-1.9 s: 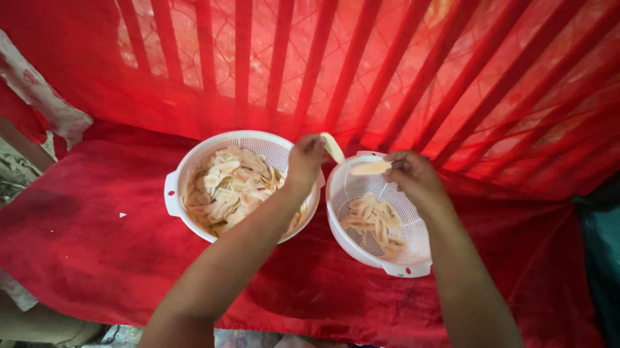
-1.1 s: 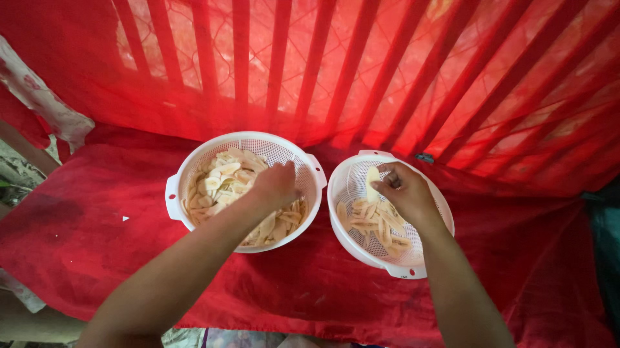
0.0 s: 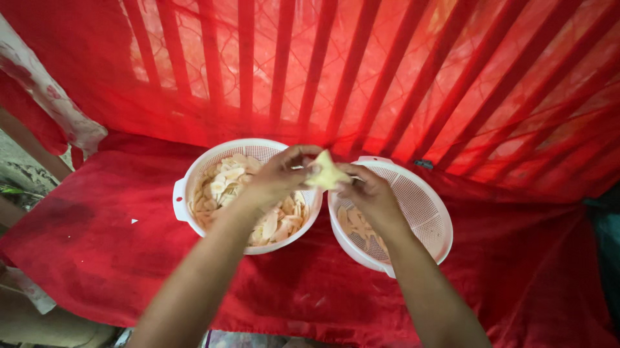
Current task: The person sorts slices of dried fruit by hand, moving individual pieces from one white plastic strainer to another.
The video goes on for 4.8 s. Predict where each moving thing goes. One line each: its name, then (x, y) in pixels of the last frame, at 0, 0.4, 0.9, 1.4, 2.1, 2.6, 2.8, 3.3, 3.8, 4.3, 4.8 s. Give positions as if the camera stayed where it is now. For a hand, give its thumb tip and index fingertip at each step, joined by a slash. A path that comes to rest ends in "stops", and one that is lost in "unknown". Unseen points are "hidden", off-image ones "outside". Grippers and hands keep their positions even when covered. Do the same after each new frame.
bunch of pale fruit slices: (326, 172) (321, 163) (326, 164) (310, 172) (320, 180) (308, 178) (305, 182) (314, 184) (309, 181) (323, 185) (328, 183)
left hand: (317, 175)/(323, 152) (329, 172)/(340, 172) (325, 176)/(335, 170) (310, 183)/(320, 170) (318, 188)/(326, 177) (311, 185)/(320, 178) (317, 190)/(321, 179) (314, 187)/(323, 177) (315, 186)/(322, 174) (337, 194)/(339, 178) (343, 191)/(343, 175)
right hand: (336, 185)/(334, 166) (340, 180)/(345, 163) (349, 172)/(347, 156) (362, 174)/(364, 167) (341, 176)/(339, 174) (347, 177)/(349, 169) (323, 181)/(323, 174) (334, 176)/(333, 173) (383, 169)/(381, 162) (343, 180)/(342, 174) (345, 187)/(345, 167)

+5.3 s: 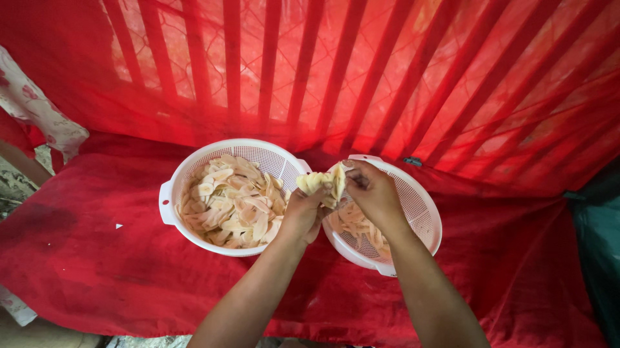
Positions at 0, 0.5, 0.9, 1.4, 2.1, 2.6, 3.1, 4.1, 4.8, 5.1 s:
bunch of pale fruit slices: (323, 184) (323, 185) (313, 183) (311, 182) (311, 186) (324, 194) (317, 185) (318, 185) (328, 189) (335, 194)
left hand: (325, 187)/(330, 177) (330, 184)/(332, 180) (317, 182)/(325, 173) (324, 190)/(327, 178) (312, 183)/(318, 177) (318, 185)/(329, 184) (316, 187)/(322, 176) (313, 182)/(324, 180) (327, 188)/(332, 188) (337, 188)/(342, 188)
right hand: (346, 183)/(344, 165) (376, 173)/(376, 160) (376, 173)/(373, 165) (321, 176)/(326, 166) (372, 178)/(368, 166) (348, 189)/(343, 182) (366, 183)/(365, 173) (335, 192)/(331, 177) (355, 190)/(352, 177) (355, 190)/(352, 178)

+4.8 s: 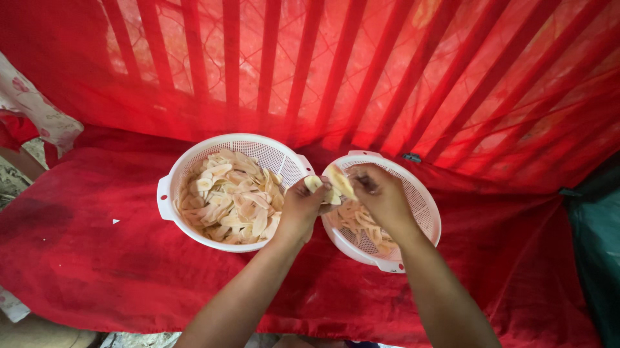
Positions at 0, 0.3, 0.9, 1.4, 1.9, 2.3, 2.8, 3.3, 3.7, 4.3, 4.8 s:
bunch of pale fruit slices: (326, 186) (334, 190) (333, 188) (349, 200) (333, 191) (336, 187) (335, 196) hidden hidden hidden hidden
small bunch of pale fruit slices: hidden hidden hidden hidden hidden hidden hidden hidden hidden (289, 154) (298, 174)
left hand: (325, 184)/(331, 185) (336, 184)/(340, 184) (333, 187)/(337, 186) (350, 202)/(351, 196) (326, 194)/(335, 175) (337, 200)/(344, 181) (332, 206)/(340, 194) (310, 159)/(316, 156) (276, 186)/(272, 177) (286, 158)/(288, 154) (299, 186)/(303, 176)
right hand: (354, 186)/(350, 173) (353, 186)/(351, 174) (376, 175)/(376, 167) (362, 191)/(356, 182) (348, 211)/(339, 197) (350, 198)/(345, 190) (389, 165)/(390, 164) (382, 171)/(377, 166) (383, 178)/(381, 176) (332, 186)/(329, 176) (315, 195)/(312, 178)

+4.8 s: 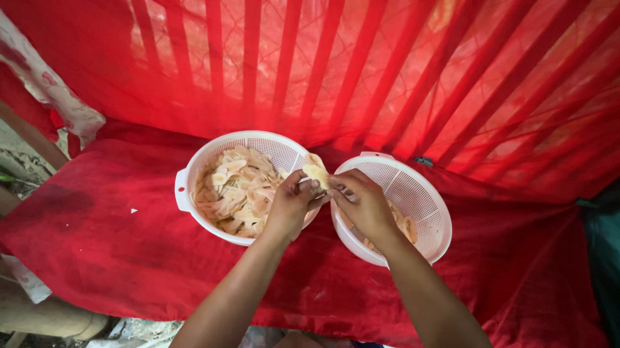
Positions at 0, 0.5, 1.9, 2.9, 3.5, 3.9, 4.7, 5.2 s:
small bunch of pale fruit slices: (316, 172) (329, 180) (343, 190) (318, 162) (328, 167) (357, 184) hidden hidden
left hand: (316, 184)/(320, 175) (326, 189)/(331, 179) (340, 188)/(344, 188) (314, 170)/(315, 166) (323, 178)/(331, 168) (344, 195)/(355, 184) (259, 168)/(261, 158) (261, 173)/(263, 165)
right hand: (331, 193)/(330, 177) (334, 194)/(338, 177) (354, 196)/(360, 191) (388, 174)/(392, 170) (383, 169)/(381, 160) (363, 178)/(358, 165) (395, 174)/(394, 166) (385, 186)/(382, 178)

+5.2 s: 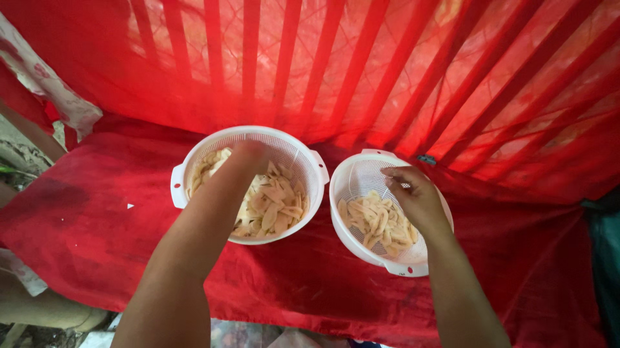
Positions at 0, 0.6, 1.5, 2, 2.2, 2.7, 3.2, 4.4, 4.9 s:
large bunch of pale fruit slices: hidden (276, 131) (328, 165) (329, 168) (324, 163) (323, 164) (325, 166) stops
left hand: (261, 168)/(263, 160) (273, 141)/(275, 129) (336, 175)/(334, 157) (337, 175)/(336, 157) (328, 170)/(329, 147) (329, 168)/(328, 150) (333, 172)/(331, 150) (335, 178)/(334, 158) (341, 183)/(335, 165)
right hand: (387, 181)/(383, 173) (358, 180)/(353, 170) (348, 164)/(351, 148) (360, 162)/(360, 146) (386, 157)/(387, 151) (340, 189)/(337, 171) (351, 178)/(344, 167) (381, 158)/(379, 151) (341, 171)/(347, 157)

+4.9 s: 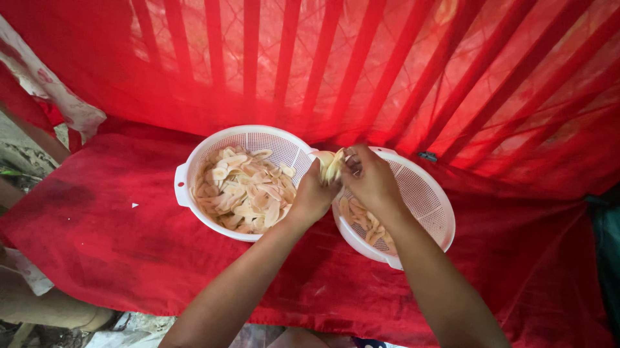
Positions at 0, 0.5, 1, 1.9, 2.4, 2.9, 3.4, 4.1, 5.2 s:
left hand: (341, 180)/(335, 162) (332, 179)/(334, 153) (331, 176)/(330, 151) (341, 179)/(339, 155) (341, 182)/(336, 158) (334, 170)/(341, 154) (327, 168)/(340, 155) (330, 175)/(339, 150) (329, 177)/(336, 150)
right hand: (342, 168)/(347, 154) (389, 156)/(393, 144) (346, 186)/(339, 175) (370, 160)/(367, 150) (392, 142)/(391, 134) (386, 150)/(384, 146) (347, 201)/(335, 180) (406, 142)/(402, 138) (374, 165)/(369, 158)

